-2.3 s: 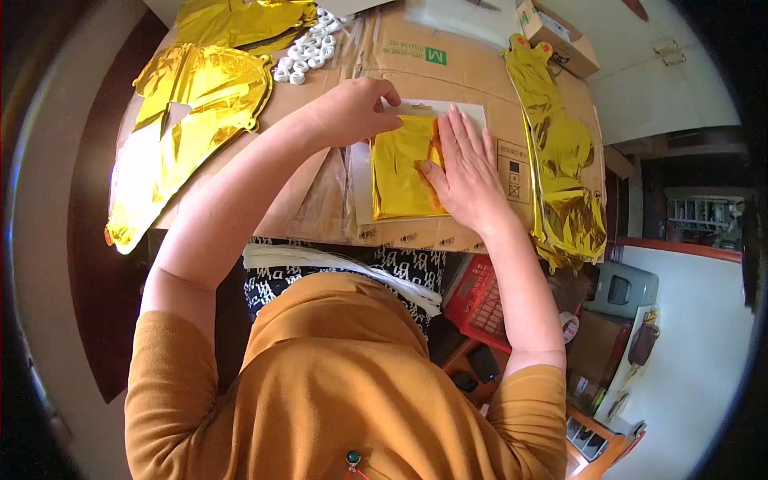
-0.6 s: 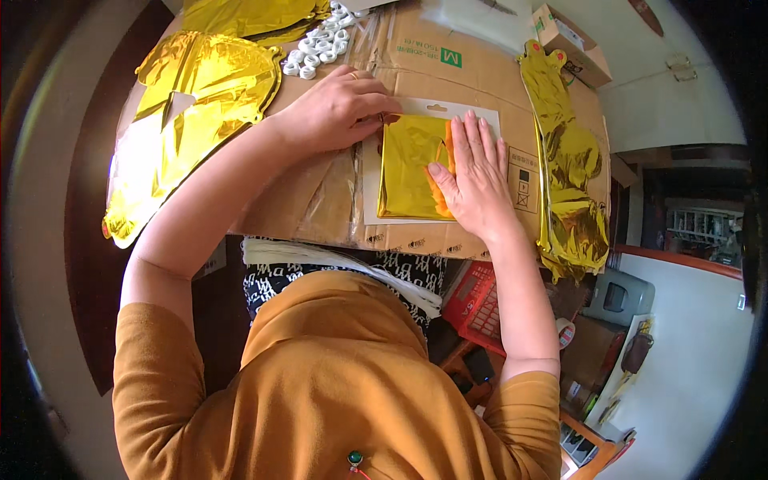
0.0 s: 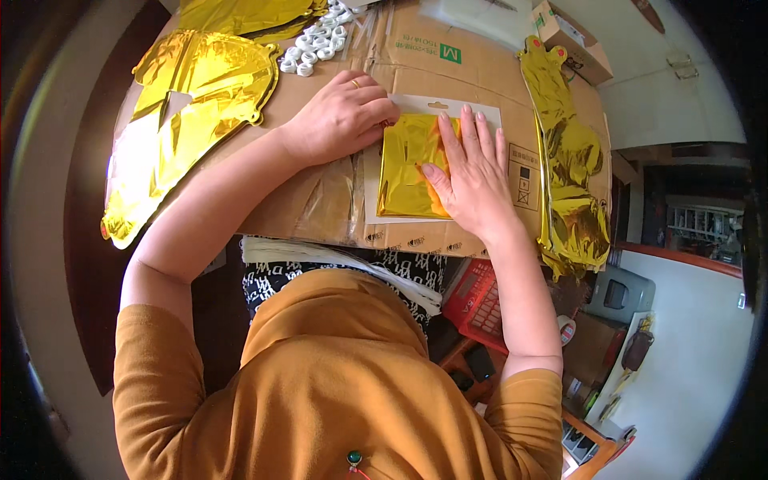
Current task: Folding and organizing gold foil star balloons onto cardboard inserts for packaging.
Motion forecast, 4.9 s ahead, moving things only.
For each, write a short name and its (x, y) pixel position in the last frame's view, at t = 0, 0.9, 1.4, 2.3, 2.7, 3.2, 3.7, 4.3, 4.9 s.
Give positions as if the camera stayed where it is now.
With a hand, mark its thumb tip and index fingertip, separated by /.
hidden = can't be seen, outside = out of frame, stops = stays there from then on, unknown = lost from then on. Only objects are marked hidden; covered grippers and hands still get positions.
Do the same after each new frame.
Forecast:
folded gold foil balloon: (421, 166) (422, 166) (422, 167) (425, 162) (435, 164) (434, 164) (436, 165) stops
left hand: (373, 129)/(391, 113) (361, 133)/(385, 119) (354, 162)/(380, 145) (432, 181)/(414, 106) (436, 181)/(422, 109) (433, 183)/(427, 109) (423, 171)/(430, 107) (430, 177)/(435, 109) (438, 174)/(436, 105)
right hand: (426, 165)/(447, 113) (429, 165)/(439, 116) (425, 171)/(436, 118) (446, 162)/(465, 116) (493, 149)/(501, 115) (506, 154)/(511, 125) (476, 199)/(495, 180) (491, 141)/(502, 118) (505, 138)/(509, 129)

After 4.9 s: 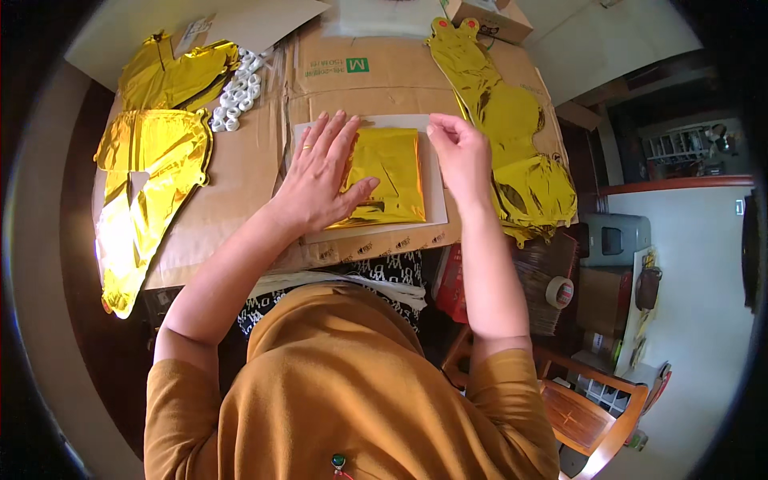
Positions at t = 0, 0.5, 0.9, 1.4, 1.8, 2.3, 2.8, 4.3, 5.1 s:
folded gold foil balloon: (372, 176) (371, 178) (372, 179) (371, 179) (370, 180) (363, 182) (333, 177) stops
left hand: (371, 181)/(353, 118) (378, 194)/(359, 131) (380, 195)/(364, 133) (379, 196)/(365, 134) (381, 199)/(365, 136) (378, 197)/(366, 137) (429, 195)/(410, 128) (301, 137)/(306, 98) (367, 203)/(339, 140)
right hand: (429, 127)/(433, 117) (407, 130)/(418, 141) (413, 131)/(416, 140) (418, 132)/(419, 137) (421, 133)/(428, 133) (366, 177)/(393, 131) (375, 193)/(395, 133) (373, 166)/(390, 117) (359, 178)/(378, 123)

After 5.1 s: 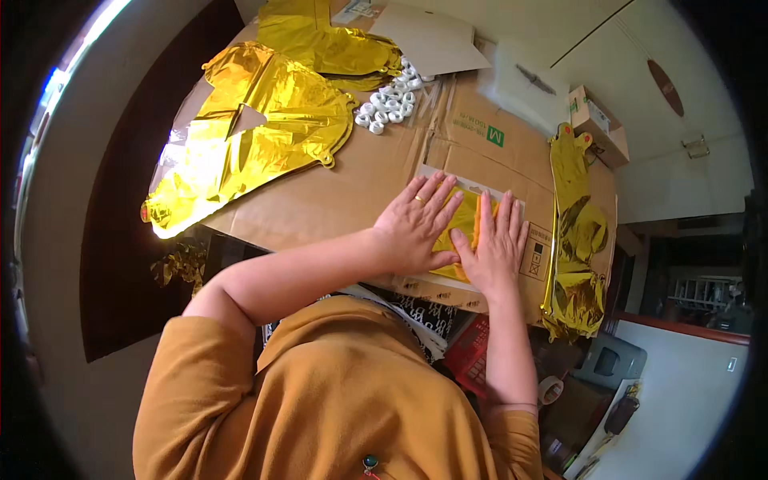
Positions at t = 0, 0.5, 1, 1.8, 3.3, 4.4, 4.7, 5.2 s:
folded gold foil balloon: (458, 234) (458, 234) (471, 244) (491, 236) (463, 258) (474, 235) stops
small white ribbon roll: hidden (381, 128) (489, 250) (519, 238) hidden hidden hidden hidden
clear plastic bag with warning text: hidden hidden hidden hidden (532, 100) (516, 87) (516, 76) (537, 119)
left hand: (456, 257)/(457, 193) (454, 256)/(463, 203) (439, 256)/(454, 230) (448, 224)/(457, 214) (446, 269)/(457, 206) (456, 216)/(464, 164) (495, 120)/(520, 78) (518, 103)/(555, 90)
right hand: (455, 231)/(489, 193) (381, 133)/(387, 126) (496, 253)/(499, 250) (519, 244)/(521, 243) (475, 232)/(490, 199) (537, 94)/(537, 99) (507, 86)/(513, 92) (533, 89)/(529, 91)

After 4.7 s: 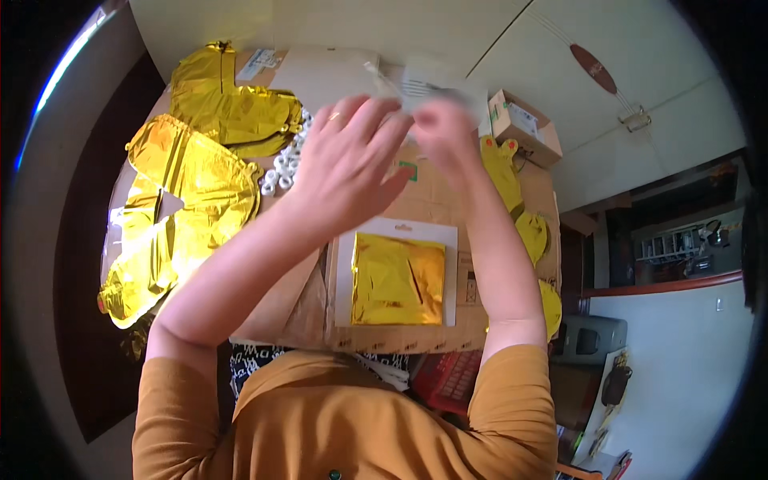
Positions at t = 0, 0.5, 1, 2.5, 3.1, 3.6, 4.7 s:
folded gold foil balloon: (398, 281) (398, 281) (398, 281) (401, 339) (424, 338) (419, 331) (357, 360)
cardboard insert with hang slot: (396, 274) (396, 274) (396, 274) (403, 324) (424, 323) (420, 315) (360, 339)
clear plastic bag with warning text: (420, 102) (443, 150) (401, 180) (386, 234) (391, 244) (417, 261) (303, 293)
left hand: (395, 163)/(413, 113) (420, 136)/(458, 113) (341, 95)/(347, 72) (359, 239)/(368, 230) (374, 283)/(370, 274) (391, 316)/(392, 308) (316, 341)/(334, 319)
right hand: (413, 115)/(422, 118) (434, 117)/(433, 118) (456, 191)/(455, 182) (422, 358)/(418, 345) (442, 357)/(441, 341) (422, 355)/(423, 339) (373, 378)/(368, 369)

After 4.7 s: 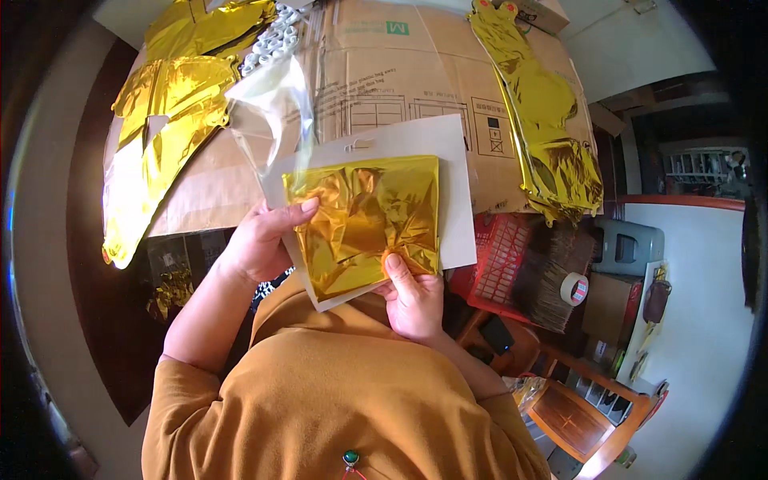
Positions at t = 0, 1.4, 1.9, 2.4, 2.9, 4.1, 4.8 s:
folded gold foil balloon: (365, 223) (348, 261) (360, 217) (363, 201) (364, 188) (367, 170) (367, 134)
cardboard insert with hang slot: (372, 210) (353, 252) (366, 208) (369, 194) (369, 182) (370, 165) (371, 132)
clear plastic bag with warning text: (276, 126) (348, 245) (363, 210) (368, 198) (367, 185) (370, 169) (372, 136)
left hand: (307, 199)/(332, 178) (308, 305)/(256, 205) (314, 282)/(276, 202) (321, 263)/(283, 197) (321, 251)/(294, 196) (331, 236)/(347, 206) (364, 204)/(386, 174)
right hand: (392, 255)/(385, 246) (414, 297)/(408, 255) (427, 269)/(419, 249) (431, 254)/(423, 248) (428, 243)/(424, 242) (422, 224)/(419, 206) (445, 173)/(441, 165)

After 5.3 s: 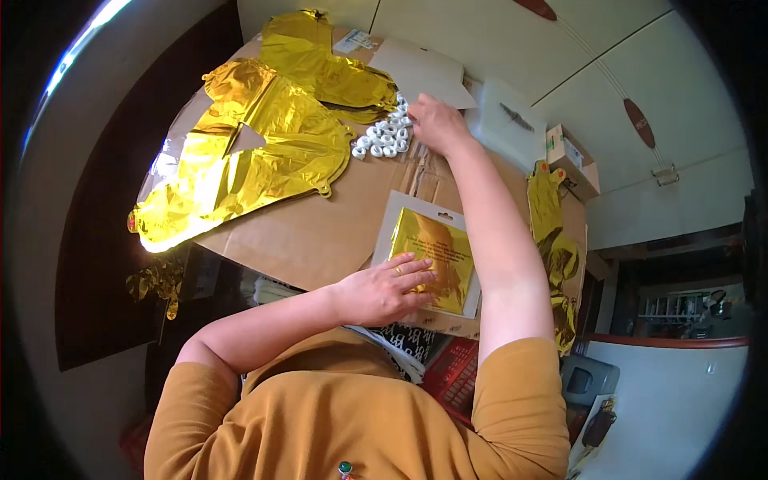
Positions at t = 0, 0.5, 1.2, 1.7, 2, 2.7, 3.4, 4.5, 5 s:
short clear plastic straw: hidden (494, 227) (443, 330) (469, 301) (468, 282) (470, 292) stops
thin adhesive backing strip: hidden hidden hidden hidden hidden hidden (443, 333) (334, 306) hidden
left hand: (411, 308)/(432, 294) (403, 307)/(413, 297) (406, 295)/(416, 290) (405, 301)/(413, 295) (403, 300)/(415, 294) (434, 317)/(460, 314) (432, 313)/(461, 317) (300, 320)/(290, 314) (266, 306)/(267, 286)
right hand: (418, 123)/(412, 119) (497, 240)/(504, 231) (446, 337)/(452, 331) (451, 318)/(473, 299) (457, 309)/(460, 293) (469, 336)/(479, 328) (463, 342)/(469, 342) (451, 336)/(460, 332) (440, 347)/(458, 313)

